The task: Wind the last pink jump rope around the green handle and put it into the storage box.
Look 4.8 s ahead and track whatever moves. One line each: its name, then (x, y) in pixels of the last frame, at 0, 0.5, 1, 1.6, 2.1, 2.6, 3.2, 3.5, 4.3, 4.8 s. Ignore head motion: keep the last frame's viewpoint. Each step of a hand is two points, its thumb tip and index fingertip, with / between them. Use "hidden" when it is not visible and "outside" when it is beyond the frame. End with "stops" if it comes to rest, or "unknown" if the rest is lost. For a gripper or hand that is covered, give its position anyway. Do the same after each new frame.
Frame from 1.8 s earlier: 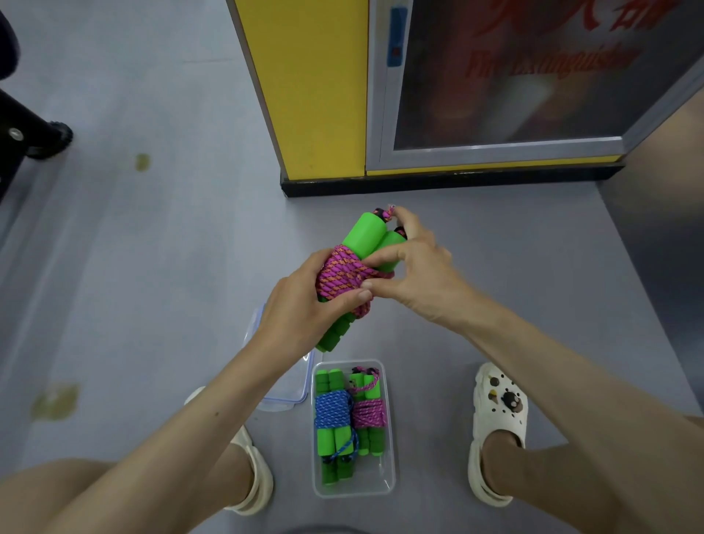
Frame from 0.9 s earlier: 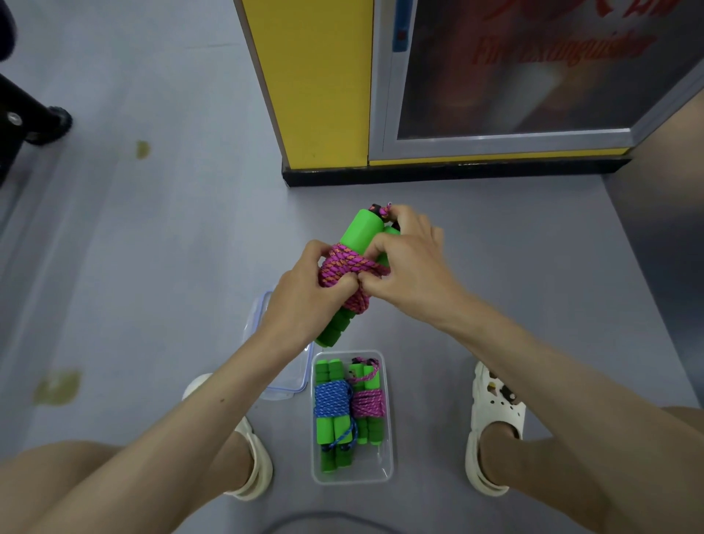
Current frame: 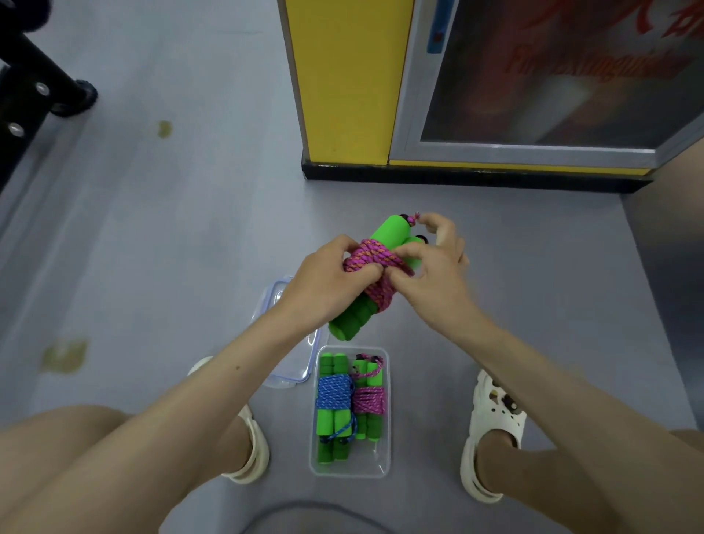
pink jump rope with green handles: (376, 273) (372, 278) (378, 276) (384, 293) (390, 291) (386, 294) (369, 314) (368, 323) (385, 280) (386, 305)
left hand: (381, 260)/(369, 250) (379, 276)/(363, 248) (387, 273)/(368, 248) (391, 287)/(393, 254) (396, 280)/(399, 260) (397, 314)/(400, 264) (367, 337)/(383, 276) (380, 335)/(382, 284) (385, 277)/(377, 240) (399, 290)/(389, 278)
right hand: (385, 267)/(384, 260) (385, 267)/(386, 272) (391, 281)/(399, 269) (395, 281)/(399, 273) (403, 273)/(406, 268) (398, 278)/(396, 273) (397, 316)/(389, 305) (393, 325)/(397, 319) (422, 274)/(428, 274) (404, 277)/(404, 274)

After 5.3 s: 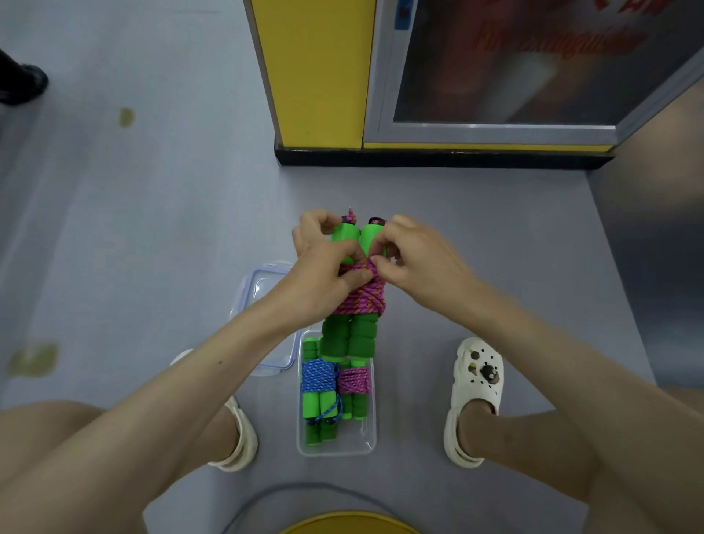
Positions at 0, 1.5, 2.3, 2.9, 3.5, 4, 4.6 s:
pink jump rope with green handles: (356, 291) (373, 259) (369, 263) (368, 261) (377, 266) (375, 271) (382, 281)
left hand: (369, 268)/(363, 269) (367, 235)/(351, 221) (344, 246)/(346, 238) (354, 238)/(354, 245) (372, 240)/(363, 245) (362, 247)/(348, 253) (351, 235)/(320, 235)
right hand: (372, 253)/(371, 251) (370, 239)/(357, 238) (362, 252)/(360, 248) (336, 269)/(355, 229) (353, 259)/(366, 243) (349, 276)/(362, 239) (369, 241)/(367, 254)

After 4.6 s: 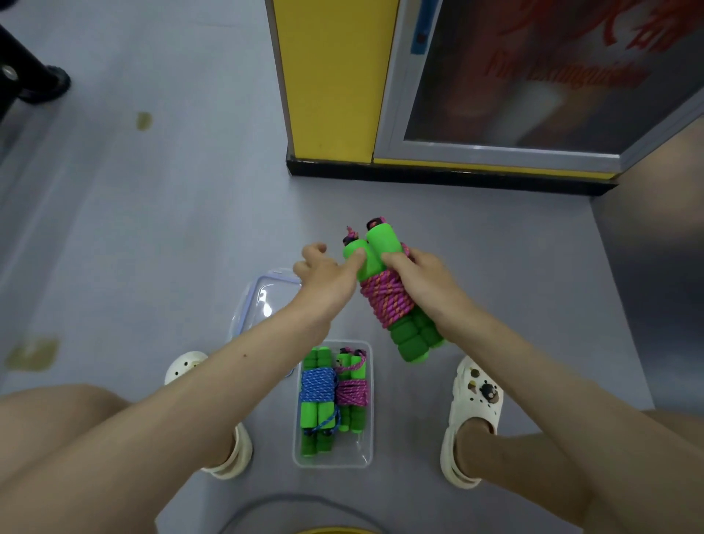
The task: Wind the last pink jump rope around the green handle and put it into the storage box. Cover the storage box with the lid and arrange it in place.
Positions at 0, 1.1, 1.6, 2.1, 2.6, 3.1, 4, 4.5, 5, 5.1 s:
pink jump rope with green handles: (389, 294) (369, 366) (354, 400) (353, 405) (345, 399) (343, 397) (349, 403) stops
clear lid with blue rim: (268, 323) (268, 323) (268, 323) (268, 323) (268, 323) (268, 323) (276, 312) (350, 328) (342, 390) (334, 399)
left hand: (362, 247)/(330, 246) (330, 372)/(350, 356) (341, 411)/(336, 395) (345, 411)/(334, 401) (331, 405)/(337, 366) (301, 369)/(294, 362) (273, 363)/(271, 360) (282, 371)/(293, 357) (292, 379)/(274, 369) (289, 373)/(282, 380)
right hand: (379, 254)/(376, 267) (374, 380)/(375, 373) (342, 414)/(351, 394) (355, 423)/(376, 381) (337, 432)/(345, 367) (329, 425)/(344, 363) (352, 374)/(371, 356) (394, 314)/(362, 323) (368, 394)/(358, 385) (364, 401)/(353, 390)

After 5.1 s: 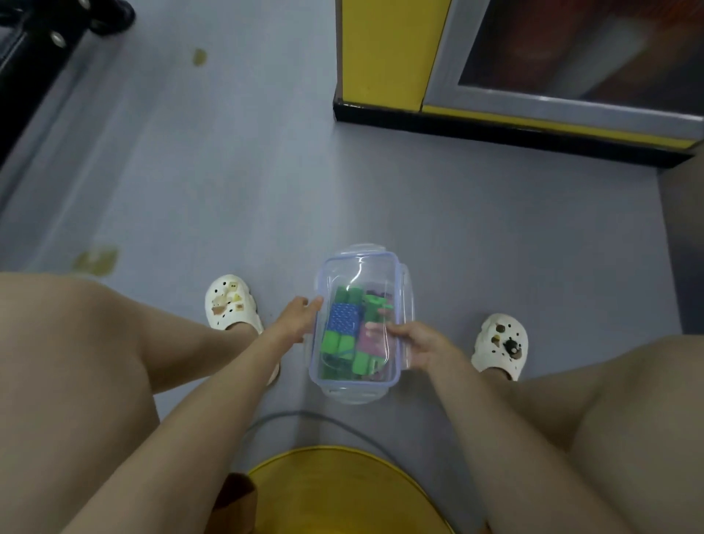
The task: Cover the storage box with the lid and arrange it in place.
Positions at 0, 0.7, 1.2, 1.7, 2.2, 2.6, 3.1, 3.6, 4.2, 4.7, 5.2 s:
pink jump rope with green handles: (374, 337) (374, 337) (374, 337) (374, 337) (374, 337) (374, 337) (374, 337) (377, 309) (372, 275) stops
clear lid with blue rim: (360, 320) (358, 332) (357, 333) (357, 333) (359, 333) (359, 334) (359, 335) (361, 319) (364, 297) stops
clear plastic storage box: (356, 337) (356, 337) (356, 337) (356, 337) (356, 337) (356, 337) (356, 337) (361, 324) (364, 303) stops
left hand: (319, 295)/(312, 304) (325, 322)/(320, 321) (332, 284)/(332, 279) (333, 285)/(331, 276) (355, 284)/(359, 283) (360, 280)/(361, 279) (380, 279)/(384, 281) (349, 262)/(352, 261) (330, 257)/(333, 253) (344, 257)/(348, 253) (350, 258)/(350, 261)
right hand: (387, 330)/(378, 318) (383, 345)/(389, 347) (398, 296)/(399, 292) (400, 298)/(399, 288) (398, 295)/(394, 293) (397, 296)/(392, 291) (398, 296)/(393, 292) (399, 279)/(405, 273) (419, 287)/(420, 285) stops

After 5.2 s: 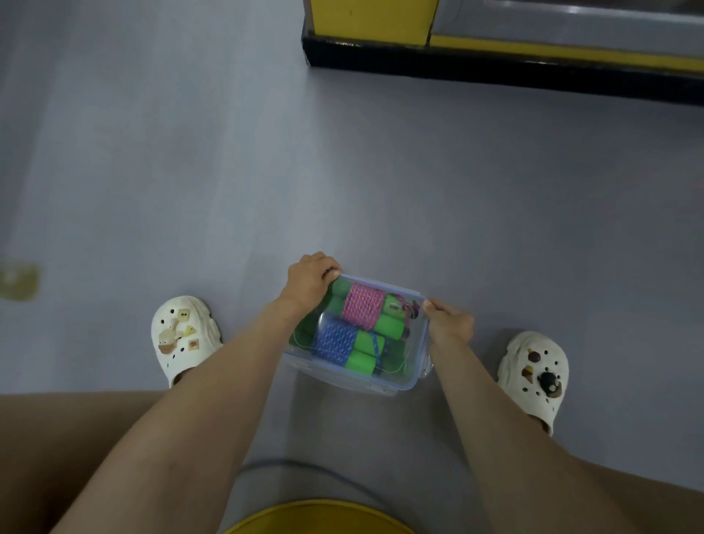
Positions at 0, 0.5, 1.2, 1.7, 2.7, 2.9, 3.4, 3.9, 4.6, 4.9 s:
pink jump rope with green handles: (363, 305) (363, 305) (363, 316) (346, 339) (343, 337) (343, 337) (343, 337) (335, 345) (343, 344) (344, 346)
clear lid with blue rim: (355, 331) (353, 331) (350, 332) (362, 348) (359, 351) (359, 352) (361, 352) (359, 348) (357, 327) (354, 328)
clear plastic storage box: (355, 335) (353, 334) (350, 335) (362, 350) (359, 353) (360, 354) (362, 354) (359, 351) (357, 329) (354, 330)
left hand: (334, 268)/(336, 270) (403, 286)/(405, 284) (374, 272)/(379, 275) (325, 289)/(327, 287) (366, 275)/(368, 274) (369, 271)/(370, 269) (395, 278)/(399, 275) (358, 272)/(361, 267) (328, 262)/(302, 270) (326, 266)/(305, 269)
right hand: (426, 302)/(430, 302) (429, 303)/(430, 301) (439, 299)/(436, 304) (418, 298)/(419, 296) (415, 297)/(417, 294) (415, 298)/(417, 295) (416, 296)/(417, 293) (411, 289)/(404, 289) (406, 287)/(419, 303) (403, 286)/(421, 308)

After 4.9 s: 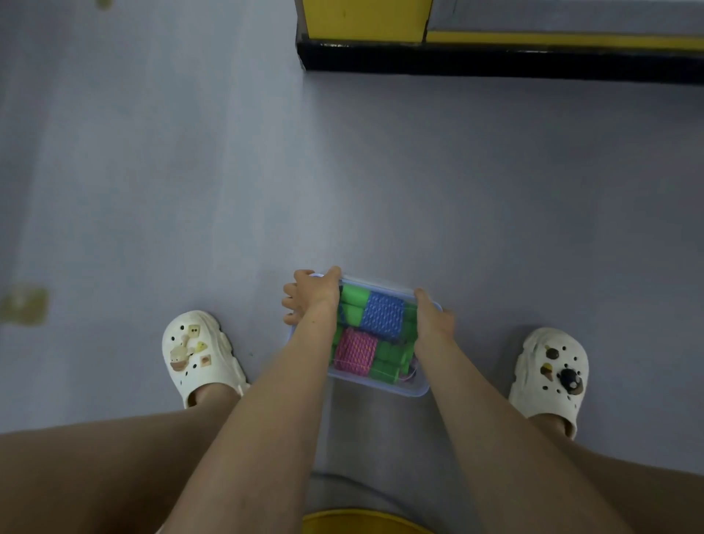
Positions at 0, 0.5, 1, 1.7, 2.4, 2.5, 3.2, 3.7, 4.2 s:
pink jump rope with green handles: (356, 352) (356, 352) (356, 352) (349, 322) (347, 322) (347, 322) (348, 313) (341, 252) (340, 121)
clear lid with blue rim: (366, 334) (364, 336) (366, 333) (365, 328) (365, 327) (365, 327) (365, 318) (361, 256) (359, 128)
clear plastic storage box: (366, 336) (364, 338) (366, 336) (365, 330) (365, 329) (365, 329) (365, 322) (361, 259) (360, 134)
left hand: (334, 272)/(313, 277) (334, 271)/(316, 273) (316, 270)/(324, 282) (331, 327)/(328, 319) (325, 324)/(327, 309) (324, 325)/(327, 310) (320, 314)/(320, 336) (329, 274)/(340, 304) (339, 180)/(338, 186)
right hand: (414, 288)/(433, 309) (413, 290)/(418, 307) (418, 293)/(438, 290) (404, 314)/(410, 321) (398, 312)/(396, 288) (398, 311)/(400, 284) (412, 343)/(413, 351) (394, 291)/(395, 309) (400, 172)/(396, 172)

